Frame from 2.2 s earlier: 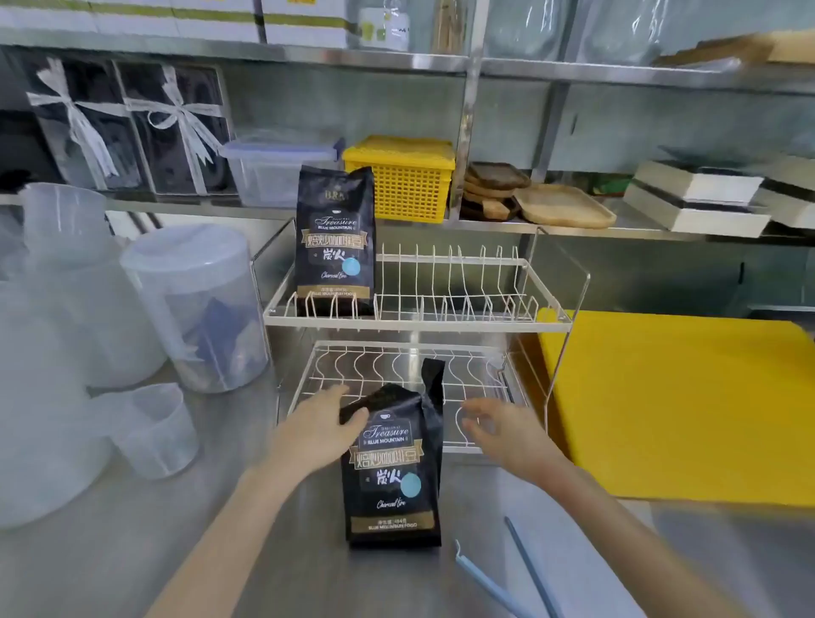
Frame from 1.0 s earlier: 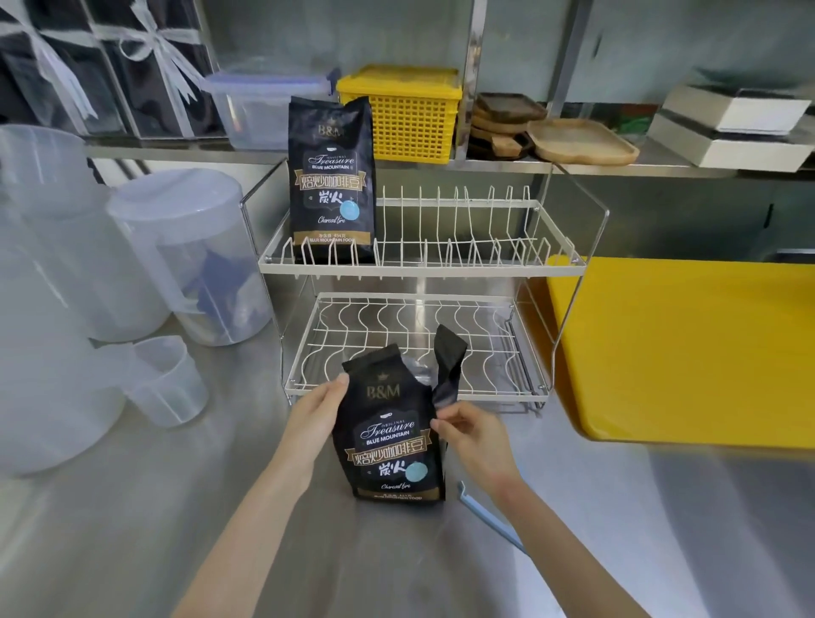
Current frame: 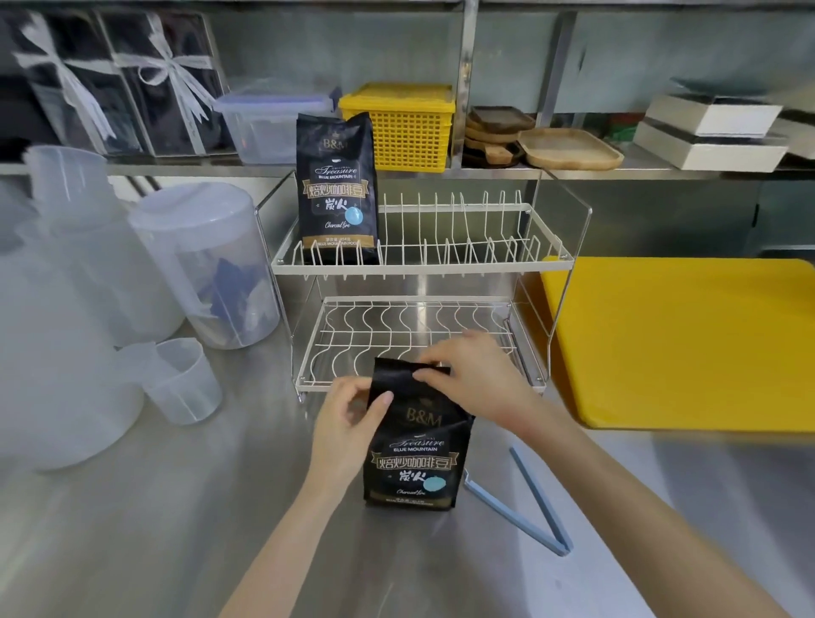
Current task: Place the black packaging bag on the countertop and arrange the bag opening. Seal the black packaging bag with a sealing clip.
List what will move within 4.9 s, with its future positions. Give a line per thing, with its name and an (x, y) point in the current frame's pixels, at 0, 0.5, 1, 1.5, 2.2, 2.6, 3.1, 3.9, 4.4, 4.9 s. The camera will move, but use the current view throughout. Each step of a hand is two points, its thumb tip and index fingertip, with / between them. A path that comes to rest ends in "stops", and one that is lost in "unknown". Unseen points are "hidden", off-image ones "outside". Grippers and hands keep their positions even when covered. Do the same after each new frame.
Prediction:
black coffee bag: (415, 441) (426, 458) (429, 454) (435, 453) (432, 453) (428, 463) (431, 487) stops
light blue sealing clip: (528, 512) (528, 512) (528, 512) (528, 512) (528, 512) (528, 512) (528, 512) (528, 512) (524, 505) (513, 453)
left hand: (390, 394)/(385, 385) (415, 417)/(413, 421) (410, 427)/(409, 435) (404, 435)/(408, 428) (391, 423)/(395, 428) (391, 428)/(398, 416) (394, 444)/(399, 439) (431, 443)/(432, 442) (428, 449)/(431, 446) (420, 450)/(429, 443)
right hand: (415, 366)/(408, 357) (431, 379)/(423, 378) (459, 402)/(458, 367) (472, 420)/(470, 415) (480, 426)/(478, 434) (472, 436)/(465, 423) (472, 446)/(468, 439) (511, 471)/(507, 445) (533, 539)/(527, 518) (538, 484)/(532, 474)

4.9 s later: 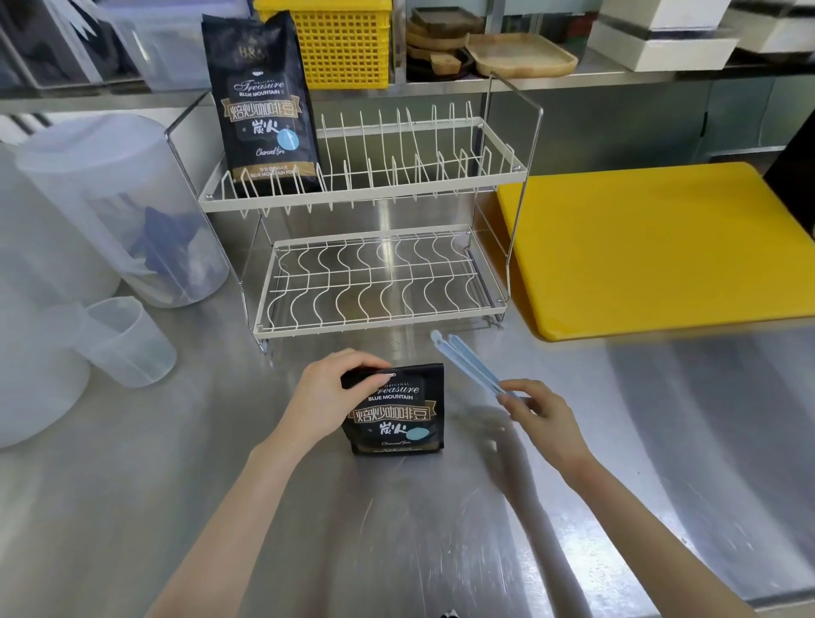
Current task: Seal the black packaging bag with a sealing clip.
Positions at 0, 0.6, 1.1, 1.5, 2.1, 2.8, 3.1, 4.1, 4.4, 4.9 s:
light blue sealing clip: (474, 366) (394, 367) (353, 362) (344, 355) (343, 363) (335, 372) (329, 374) (346, 372) (353, 372) (365, 362)
left hand: (384, 376)/(392, 368) (373, 396)/(364, 375) (373, 394)/(364, 371) (371, 388)/(363, 373) (358, 387)/(354, 361) (349, 381)/(351, 373) (347, 383)/(351, 375) (354, 386)/(356, 377) (350, 384)/(350, 367) (357, 388)/(341, 368)
right hand: (501, 393)/(494, 386) (450, 376)/(443, 357) (425, 374)/(422, 350) (411, 374)/(408, 352) (412, 377)/(414, 368) (375, 381)/(371, 342) (368, 382)/(363, 364) (376, 384)/(373, 367) (391, 382)/(384, 347) (438, 387)/(434, 380)

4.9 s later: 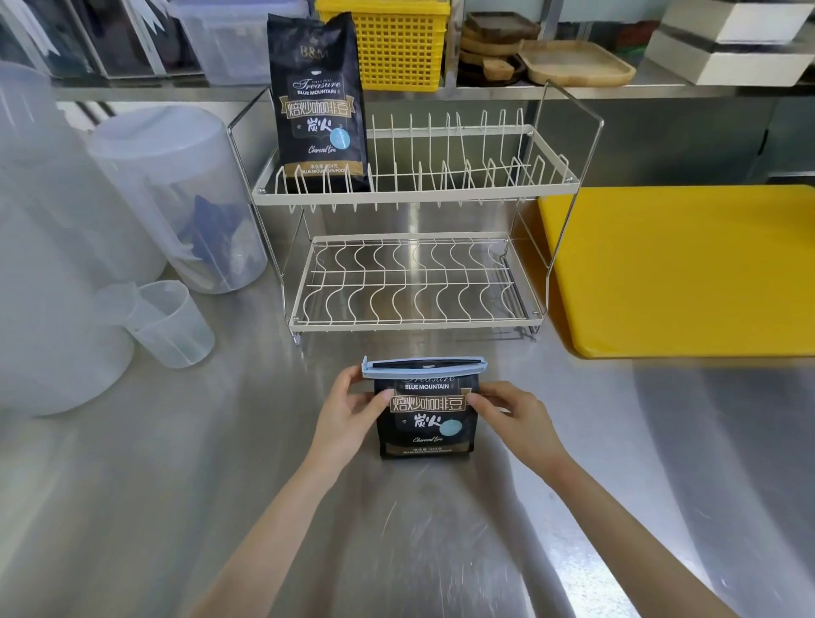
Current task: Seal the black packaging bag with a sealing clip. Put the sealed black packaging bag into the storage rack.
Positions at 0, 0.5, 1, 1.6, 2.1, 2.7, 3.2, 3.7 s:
black coffee bag: (427, 410) (427, 406) (429, 394) (442, 349) (449, 237) (446, 94) (413, 105) (407, 128)
light blue sealing clip: (424, 368) (424, 362) (427, 350) (436, 301) (447, 174) (446, 14) (414, 45) (403, 77)
left hand: (390, 389)/(376, 368) (392, 394)/(392, 400) (390, 410)/(385, 395) (397, 366)/(400, 352) (396, 250)/(396, 234) (391, 106)/(384, 91) (375, 107)/(365, 91) (371, 135)/(363, 131)
right hand: (471, 396)/(467, 388) (471, 386)/(461, 390) (473, 407)/(469, 396) (492, 356)/(488, 345) (504, 247)/(504, 230) (504, 102)/(505, 90) (460, 109)/(462, 105) (449, 132)/(447, 133)

